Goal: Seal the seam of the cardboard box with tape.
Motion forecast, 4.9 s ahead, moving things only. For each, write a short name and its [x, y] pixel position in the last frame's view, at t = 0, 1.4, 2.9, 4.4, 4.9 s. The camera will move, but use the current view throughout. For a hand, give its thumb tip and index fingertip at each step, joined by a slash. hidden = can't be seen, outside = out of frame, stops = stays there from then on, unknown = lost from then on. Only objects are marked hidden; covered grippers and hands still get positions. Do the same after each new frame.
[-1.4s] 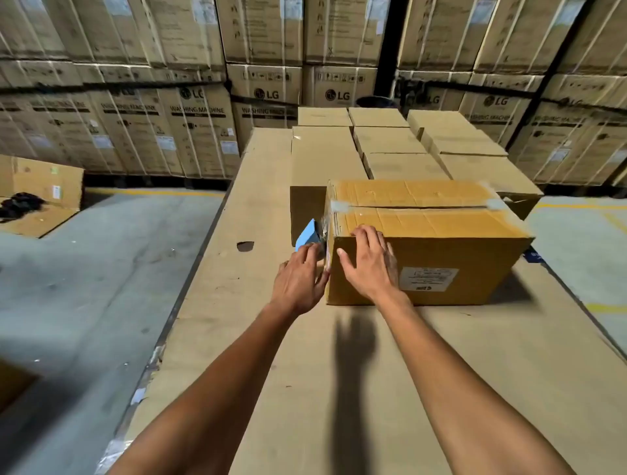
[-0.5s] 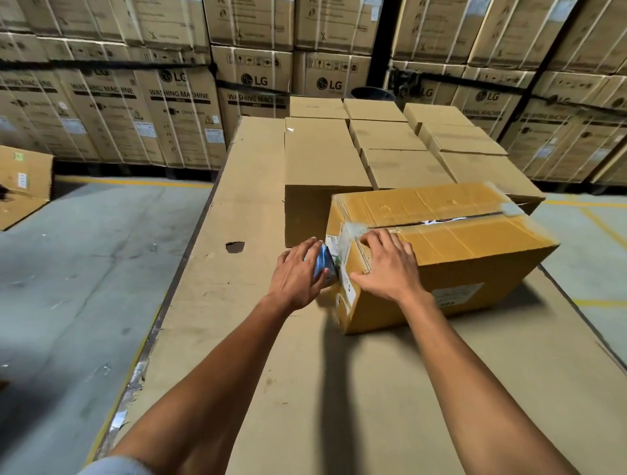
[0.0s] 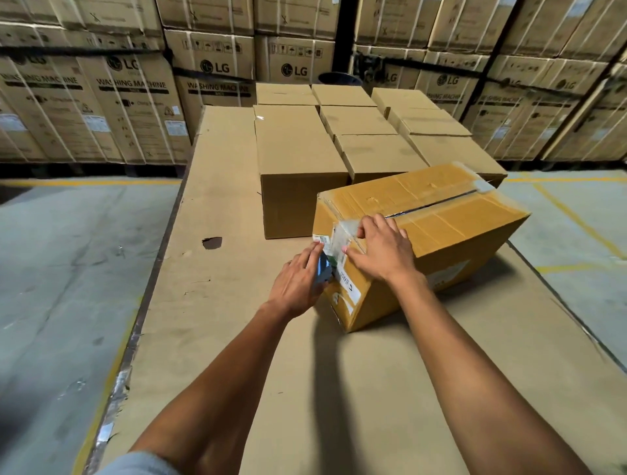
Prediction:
yellow-brown taped cardboard box: [416, 240] [396, 234] [395, 237] [394, 235] [400, 238]
left hand: [329, 285]/[319, 245] [309, 285]/[328, 252] [310, 287]/[328, 258] [312, 304]/[325, 274] [304, 283]/[319, 251]
right hand: [343, 246]/[359, 233] [337, 237]/[359, 223] [339, 262]/[350, 221] [337, 262]/[351, 219] [333, 256]/[337, 218]

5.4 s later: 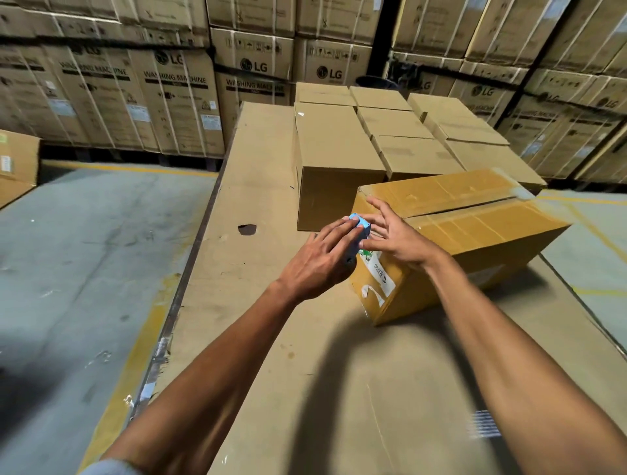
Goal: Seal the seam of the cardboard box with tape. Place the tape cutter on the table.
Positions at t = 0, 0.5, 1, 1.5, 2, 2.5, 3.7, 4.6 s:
blue tape cutter with tape roll: [354, 240] [353, 251] [340, 249] [334, 255] [329, 257] [325, 269] [303, 288] [296, 290]
left hand: [354, 260]/[357, 224] [351, 255]/[347, 216] [350, 285]/[354, 244] [328, 284]/[333, 246] [320, 282]/[325, 236] [318, 286]/[327, 266] [294, 295]/[304, 279] [376, 252]/[369, 226]
right hand: [358, 248]/[364, 200] [352, 236]/[363, 204] [344, 223]/[352, 224] [348, 254]/[343, 238] [338, 256]/[338, 241] [327, 268]/[332, 263] [319, 291]/[320, 287] [386, 218]/[386, 198]

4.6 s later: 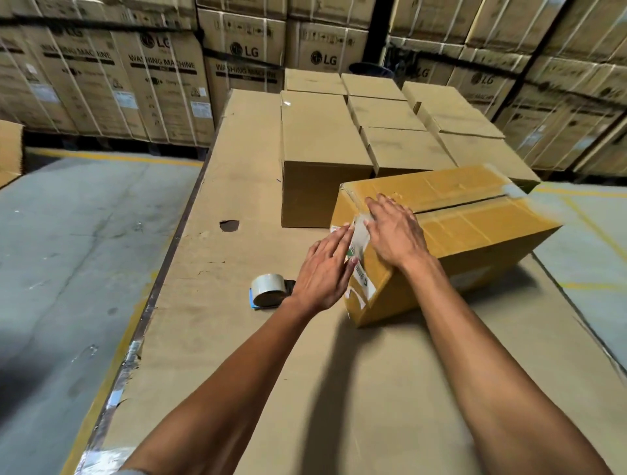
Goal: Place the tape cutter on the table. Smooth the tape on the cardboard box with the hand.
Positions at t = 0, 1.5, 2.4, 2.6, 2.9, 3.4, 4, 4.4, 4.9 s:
left hand: [355, 256]/[350, 228] [353, 212]/[333, 213] [347, 228]/[344, 229] [351, 220]/[348, 229] [351, 222]/[346, 228] [353, 230]/[349, 235] [354, 233]/[349, 240] [353, 248]/[354, 220] [351, 250]/[355, 218]
right hand: [368, 219]/[369, 197] [362, 209]/[392, 193] [373, 209]/[387, 194] [369, 209]/[385, 194] [367, 211]/[386, 195] [371, 216]/[382, 198] [369, 218]/[378, 201] [381, 224]/[367, 214] [383, 226]/[364, 212]

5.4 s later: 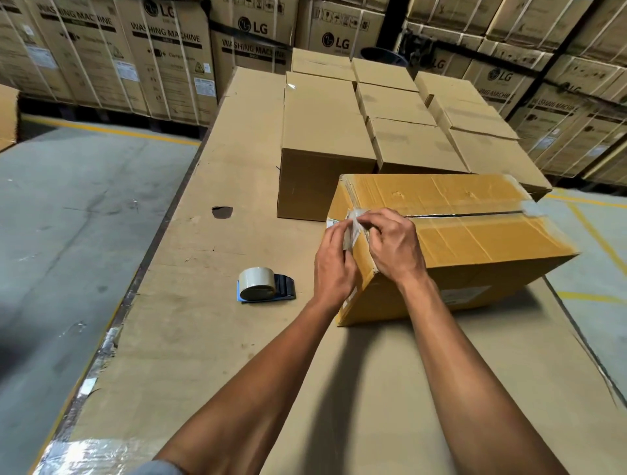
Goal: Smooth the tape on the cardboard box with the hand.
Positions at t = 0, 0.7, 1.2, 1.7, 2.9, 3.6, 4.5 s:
left hand: [341, 254]/[348, 222] [332, 282]/[345, 246] [330, 285]/[345, 252] [332, 295]/[346, 251] [339, 280]/[344, 232] [355, 259]/[349, 219] [358, 273]/[350, 228]
right hand: [379, 225]/[364, 213] [384, 222]/[376, 225] [386, 224]/[380, 227] [382, 226]/[374, 218] [382, 232]/[371, 224] [367, 230]/[363, 205] [368, 229]/[374, 223]

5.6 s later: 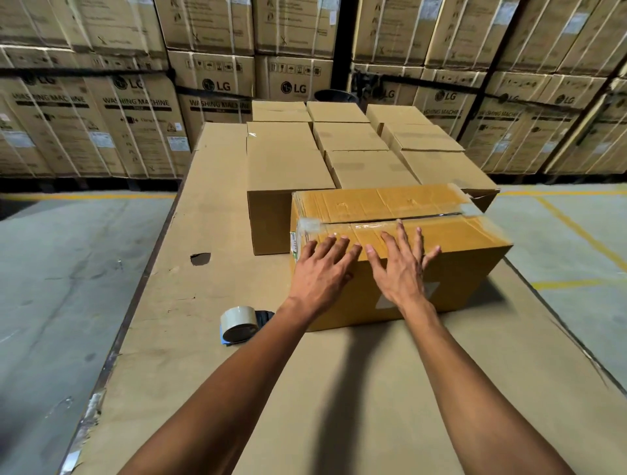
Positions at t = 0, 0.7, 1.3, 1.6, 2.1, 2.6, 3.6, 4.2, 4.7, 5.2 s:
yellow-brown taped cardboard box: [397, 252] [391, 243] [391, 238] stops
blue tape cutter with tape roll: [244, 326] [244, 326] [250, 325] [252, 321] [253, 322] [256, 323] [261, 325] [255, 326] [257, 328] [245, 321]
left hand: [350, 273]/[354, 240] [323, 264]/[335, 227] [246, 338]/[243, 301] [250, 334]/[247, 300] [249, 329]/[244, 302] [255, 329]/[252, 303] [253, 323]/[257, 307] [243, 322]/[245, 306] [247, 323]/[250, 310] [233, 316]/[232, 292]
right hand: [371, 246]/[383, 234] [355, 243]/[365, 226] [280, 323]/[281, 310] [274, 320]/[279, 317] [274, 318]/[275, 322] [272, 318]/[274, 323] [283, 321]/[277, 325] [280, 327]/[279, 325] [290, 326]/[286, 333] [268, 307]/[262, 310]

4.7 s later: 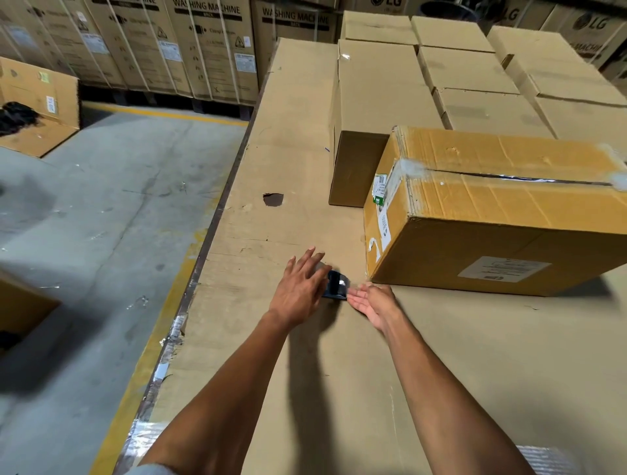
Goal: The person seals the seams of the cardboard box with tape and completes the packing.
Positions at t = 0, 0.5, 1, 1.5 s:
blue tape cutter with tape roll: [329, 285] [318, 276] [302, 272] [302, 272]
left hand: [324, 281]/[326, 267] [312, 271]/[311, 246] [413, 255]/[423, 213] [447, 254]/[479, 211]
right hand: [365, 290]/[357, 295] [348, 269]/[339, 269] [468, 231]/[463, 218] [519, 254]/[576, 216]

